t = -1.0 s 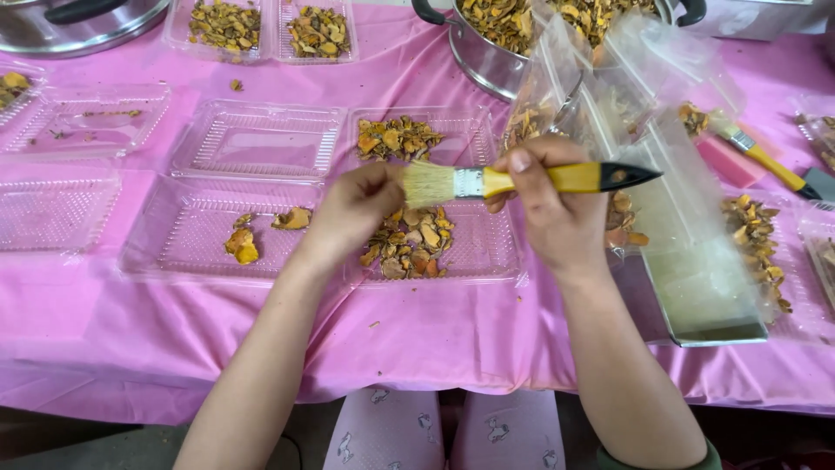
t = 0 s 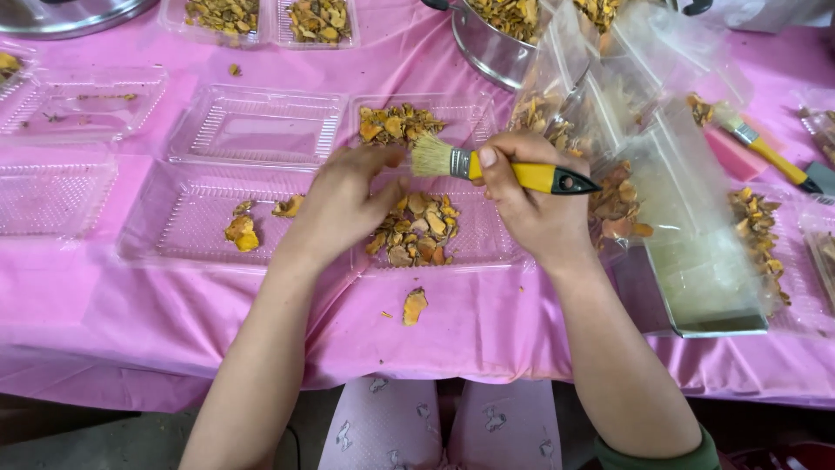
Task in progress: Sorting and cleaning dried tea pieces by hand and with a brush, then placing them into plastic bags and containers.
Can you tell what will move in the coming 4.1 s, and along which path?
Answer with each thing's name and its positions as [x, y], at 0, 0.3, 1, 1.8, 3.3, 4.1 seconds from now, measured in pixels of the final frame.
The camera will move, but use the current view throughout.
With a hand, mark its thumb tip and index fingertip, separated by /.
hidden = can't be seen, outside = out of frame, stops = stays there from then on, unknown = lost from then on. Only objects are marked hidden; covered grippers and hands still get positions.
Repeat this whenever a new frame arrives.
yellow-handled brush with black tip: [506, 170] [511, 170] [544, 139] [478, 179] [521, 178] [485, 178]
dried orange tea slice: [415, 305] [417, 307] [404, 98] [381, 119] [398, 163] [396, 151]
left hand: [403, 178]/[409, 155] [426, 315]/[398, 302] [400, 108]/[406, 97] [390, 118]/[393, 109] [390, 156]/[404, 149] [390, 150]/[397, 146]
right hand: [485, 146]/[477, 162] [487, 145]/[480, 165] [539, 142]/[536, 117] [476, 170]/[469, 165] [504, 158]/[490, 160] [476, 170]/[467, 173]

